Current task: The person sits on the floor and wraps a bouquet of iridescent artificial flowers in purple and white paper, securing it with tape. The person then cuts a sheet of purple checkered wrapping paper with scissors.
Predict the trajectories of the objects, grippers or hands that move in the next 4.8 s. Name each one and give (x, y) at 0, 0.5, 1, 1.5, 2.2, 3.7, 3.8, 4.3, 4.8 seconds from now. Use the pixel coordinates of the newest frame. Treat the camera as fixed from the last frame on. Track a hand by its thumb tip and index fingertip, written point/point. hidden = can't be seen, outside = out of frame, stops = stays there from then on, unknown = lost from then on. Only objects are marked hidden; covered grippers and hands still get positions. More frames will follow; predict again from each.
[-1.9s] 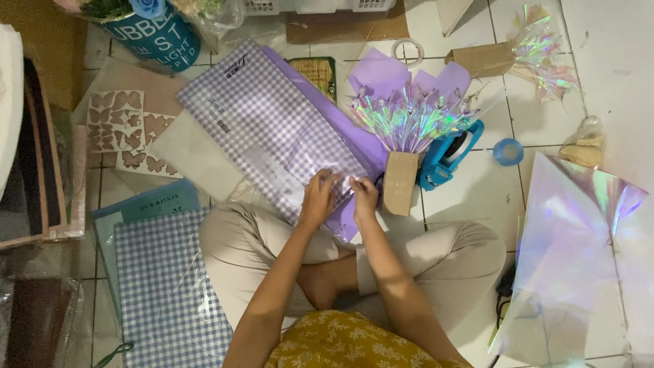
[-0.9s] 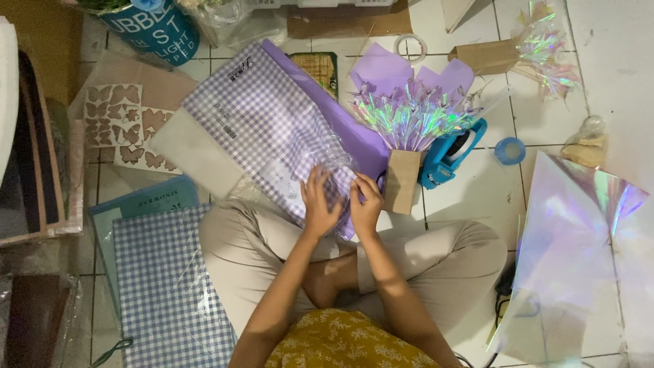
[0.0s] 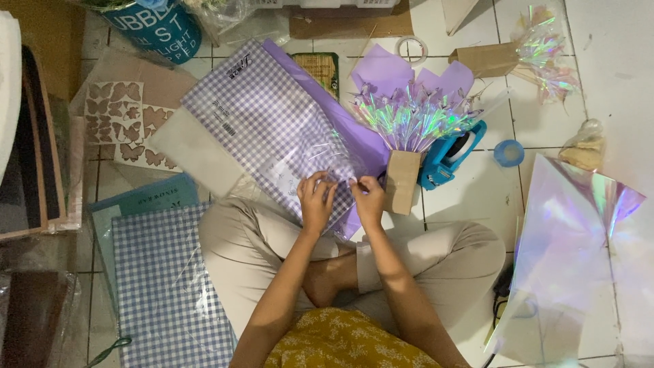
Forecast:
plastic pack of purple checkered paper: (274, 133) (282, 139) (273, 129) (299, 166) (294, 142) (271, 143) stops
left hand: (336, 185)/(333, 186) (367, 224)/(370, 221) (353, 216)/(358, 219) (300, 215)/(325, 210) (286, 183)/(279, 183) (293, 183)/(277, 167) (289, 182)/(275, 165) (276, 182)/(267, 162) (292, 165)/(264, 154)
right hand: (351, 181)/(358, 180) (354, 176)/(355, 181) (343, 188)/(347, 197) (398, 191)/(391, 211) (404, 189)/(405, 181) (387, 175)/(385, 165) (389, 180)/(389, 164) (375, 168)/(377, 167) (380, 181)/(375, 173)

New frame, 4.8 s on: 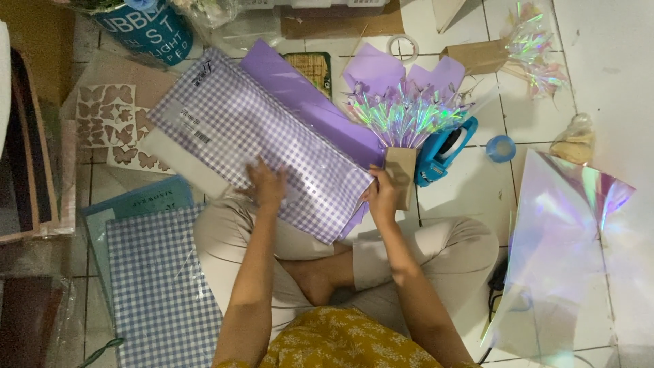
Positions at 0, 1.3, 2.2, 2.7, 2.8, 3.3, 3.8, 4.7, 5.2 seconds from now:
purple checkered paper sheet: hidden (355, 221) (374, 229) (372, 233) (371, 235) (364, 237) (367, 243) (406, 222) (394, 215)
left hand: (285, 165)/(257, 154) (298, 142)/(305, 143) (338, 166)/(342, 166) (338, 162)/(339, 164) (326, 153)/(329, 158) (311, 150)/(311, 152) (303, 139)/(305, 142) (301, 160)/(288, 139) (339, 199)/(333, 172)
right hand: (374, 180)/(369, 171) (412, 229)/(403, 214) (384, 195)/(384, 200) (381, 207)/(384, 205) (383, 209)/(385, 209) (376, 224)/(378, 223) (383, 230)/(384, 230) (477, 211)/(472, 195) (399, 177)/(392, 172)

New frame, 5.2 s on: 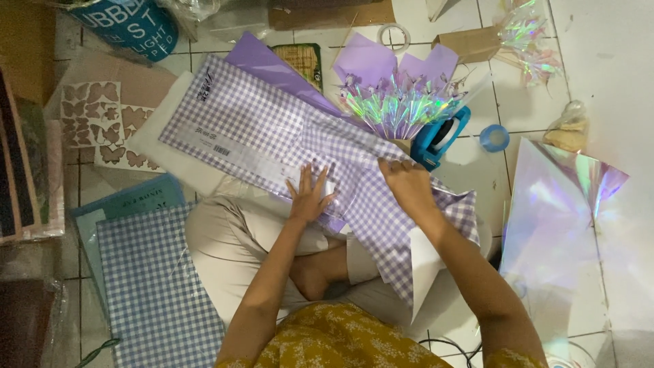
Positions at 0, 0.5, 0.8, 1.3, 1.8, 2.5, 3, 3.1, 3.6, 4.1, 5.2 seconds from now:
plastic pack of purple checkered paper: (248, 131) (263, 141) (261, 143) (236, 134) (227, 131) (197, 120) stops
purple checkered paper sheet: (388, 210) (431, 224) (430, 227) (433, 233) (402, 185) (309, 178) (295, 154) (296, 155) (290, 138) (296, 137) (309, 143)
left hand: (334, 194)/(327, 167) (306, 187)/(287, 171) (308, 198)/(294, 184) (220, 176)/(216, 175) (294, 183)/(291, 156) (272, 185)/(251, 175) (282, 185)/(247, 166) (276, 189)/(247, 167) (278, 181)/(270, 170) (256, 193)/(252, 159) (269, 156)/(254, 160)
right hand: (393, 171)/(385, 166) (458, 189)/(457, 188) (453, 201)/(445, 197) (471, 203)/(462, 190) (492, 171)/(490, 154) (344, 178)/(347, 160) (362, 180)/(359, 168) (356, 186)/(357, 170) (358, 187)/(345, 181) (369, 184)/(364, 165) (358, 166)/(357, 168)

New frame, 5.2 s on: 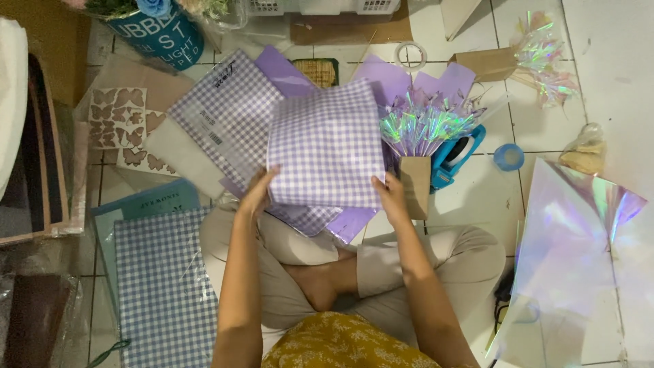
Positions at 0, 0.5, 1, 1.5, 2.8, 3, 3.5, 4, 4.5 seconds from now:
purple checkered paper sheet: (325, 151) (308, 155) (302, 141) (297, 138) (289, 128) (289, 129) (286, 128) (285, 124) (286, 122)
left hand: (286, 162)/(270, 165) (262, 172)/(250, 162) (252, 162)/(254, 165) (279, 173)/(257, 169) (275, 190)/(252, 161) (273, 191)/(252, 162) (326, 220)/(328, 182) (337, 218)/(334, 183) (323, 211)/(330, 185)
right hand: (372, 176)/(371, 178) (362, 194)/(362, 194) (364, 183)/(365, 181) (360, 194)/(368, 184) (348, 200)/(351, 201) (345, 203)/(347, 204) (341, 203)/(346, 203) (347, 194)/(348, 201) (373, 187)/(377, 177)

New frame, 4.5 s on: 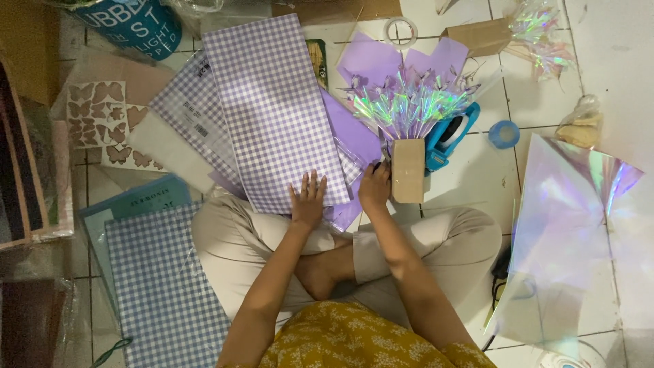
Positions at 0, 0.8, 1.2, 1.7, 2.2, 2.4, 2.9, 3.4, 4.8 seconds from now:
black-handled scissors: (384, 158) (370, 158) (362, 165) (356, 186) (354, 183) (362, 185) (351, 231) (352, 231) (345, 215)
left hand: (319, 204)/(325, 177) (312, 202)/(318, 176) (319, 204)/(319, 178) (318, 202)/(318, 174) (320, 206)/(319, 177) (314, 201)/(319, 193) (317, 195)/(318, 193) (318, 195)/(319, 193) (311, 197)/(314, 176)
right hand: (368, 177)/(372, 166) (375, 163)/(376, 150) (361, 164)/(366, 161) (354, 183)/(358, 171) (347, 202)/(361, 193) (366, 199)/(375, 191) (355, 232)/(344, 252) (358, 227)/(343, 254) (351, 216)/(334, 237)

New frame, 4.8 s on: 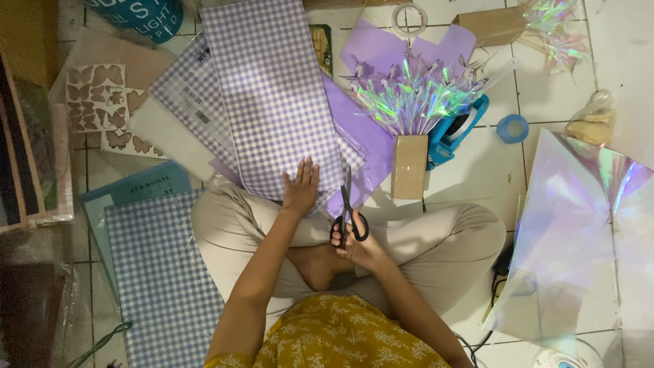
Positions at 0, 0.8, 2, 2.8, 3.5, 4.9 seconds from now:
purple checkered paper sheet: (272, 100) (272, 100) (271, 98) (274, 108) (274, 113) (273, 115)
left hand: (313, 188)/(317, 166) (312, 189)/(314, 167) (312, 189)/(317, 168) (311, 198)/(321, 192) (313, 179)/(316, 163) (309, 187)/(316, 159)
right hand: (353, 208)/(335, 229) (357, 205)/(339, 225) (354, 195)/(341, 215) (365, 207)/(350, 229) (353, 209)/(344, 230) (360, 201)/(348, 222)

